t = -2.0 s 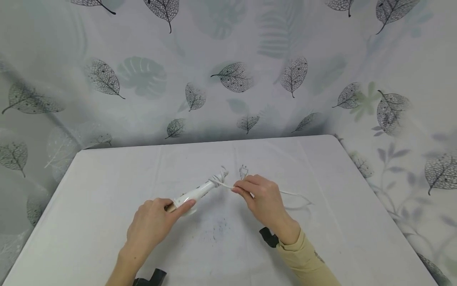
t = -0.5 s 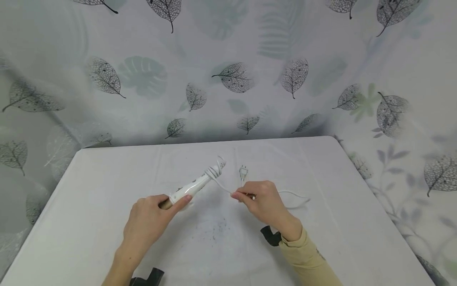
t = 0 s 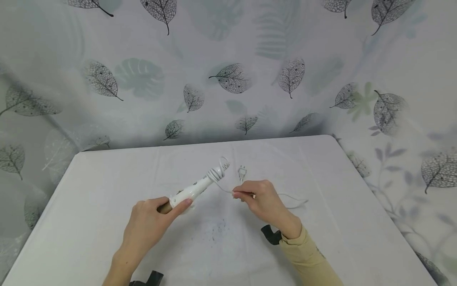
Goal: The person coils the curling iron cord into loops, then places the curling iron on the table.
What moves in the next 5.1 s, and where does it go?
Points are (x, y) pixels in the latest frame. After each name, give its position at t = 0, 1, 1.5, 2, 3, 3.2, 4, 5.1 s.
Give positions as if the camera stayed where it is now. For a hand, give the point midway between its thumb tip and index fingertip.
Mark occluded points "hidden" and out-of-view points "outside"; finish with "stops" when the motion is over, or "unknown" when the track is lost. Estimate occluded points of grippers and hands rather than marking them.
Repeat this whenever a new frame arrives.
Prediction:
white curling iron with cord: (188, 194) (199, 211) (200, 218) (202, 228) (205, 233) (205, 233) (198, 217) (190, 204)
left hand: (179, 213) (193, 226) (193, 232) (194, 241) (194, 246) (194, 245) (191, 232) (185, 219)

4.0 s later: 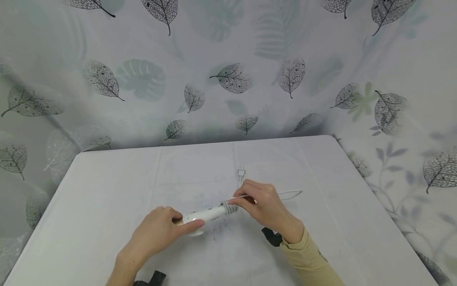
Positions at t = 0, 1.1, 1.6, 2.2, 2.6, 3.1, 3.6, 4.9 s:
white curling iron with cord: (199, 217) (191, 203) (187, 199) (184, 195) (178, 188) (182, 190) (186, 194) (202, 224)
left hand: (192, 232) (185, 218) (180, 212) (178, 209) (171, 207) (175, 210) (178, 212) (197, 238)
right hand: (235, 204) (235, 196) (234, 196) (235, 194) (234, 194) (235, 197) (231, 202) (232, 193)

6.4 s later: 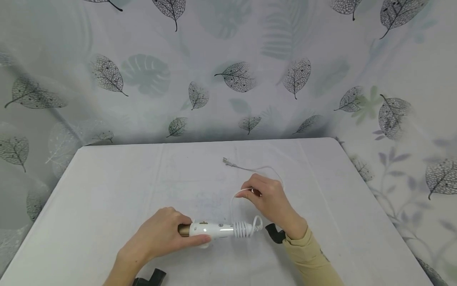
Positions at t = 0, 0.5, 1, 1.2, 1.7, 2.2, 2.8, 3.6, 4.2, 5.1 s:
white curling iron with cord: (206, 230) (206, 230) (205, 222) (202, 218) (195, 209) (192, 199) (185, 188) (180, 181) (184, 183) (197, 200)
left hand: (194, 241) (192, 239) (199, 235) (198, 229) (189, 222) (186, 213) (179, 204) (172, 198) (178, 200) (190, 214)
right hand: (242, 196) (241, 197) (237, 200) (236, 201) (230, 209) (230, 205) (229, 198) (232, 183) (230, 192) (235, 193)

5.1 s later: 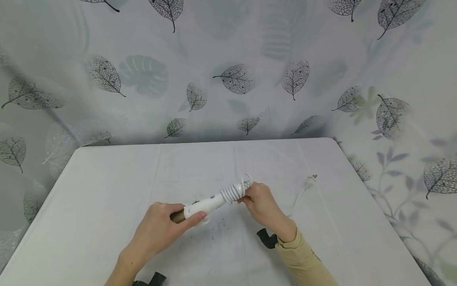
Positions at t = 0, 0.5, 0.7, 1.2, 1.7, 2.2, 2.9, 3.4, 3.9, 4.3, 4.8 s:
white curling iron with cord: (201, 207) (201, 208) (202, 207) (204, 208) (201, 211) (202, 221) (206, 226) (202, 217) (201, 211) (196, 203) (186, 190)
left hand: (194, 223) (197, 222) (199, 222) (201, 222) (194, 225) (196, 234) (197, 241) (197, 231) (196, 225) (191, 218) (180, 207)
right hand: (239, 198) (238, 193) (235, 193) (233, 194) (233, 193) (237, 199) (240, 201) (231, 204) (227, 204) (223, 203) (225, 196)

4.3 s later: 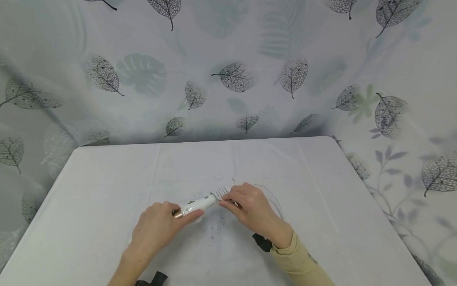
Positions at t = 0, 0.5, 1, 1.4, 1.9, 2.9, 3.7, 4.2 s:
white curling iron with cord: (196, 205) (186, 191) (180, 186) (182, 186) (196, 200) (201, 219) (208, 232) (203, 223)
left hand: (192, 220) (180, 209) (173, 204) (174, 205) (189, 216) (195, 233) (196, 246) (197, 236)
right hand: (224, 204) (226, 197) (224, 199) (227, 200) (229, 199) (237, 197) (239, 207) (234, 208)

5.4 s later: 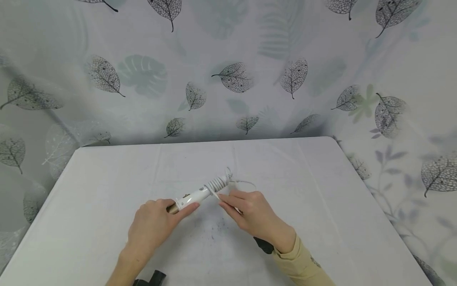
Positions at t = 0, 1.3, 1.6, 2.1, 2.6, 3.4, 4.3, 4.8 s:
white curling iron with cord: (192, 199) (196, 199) (195, 198) (200, 206) (204, 211) (209, 230) (211, 227) (203, 218)
left hand: (187, 214) (189, 216) (188, 216) (192, 224) (195, 228) (200, 247) (201, 240) (197, 231)
right hand: (222, 203) (225, 200) (227, 198) (241, 194) (233, 198) (241, 192) (242, 188) (229, 202)

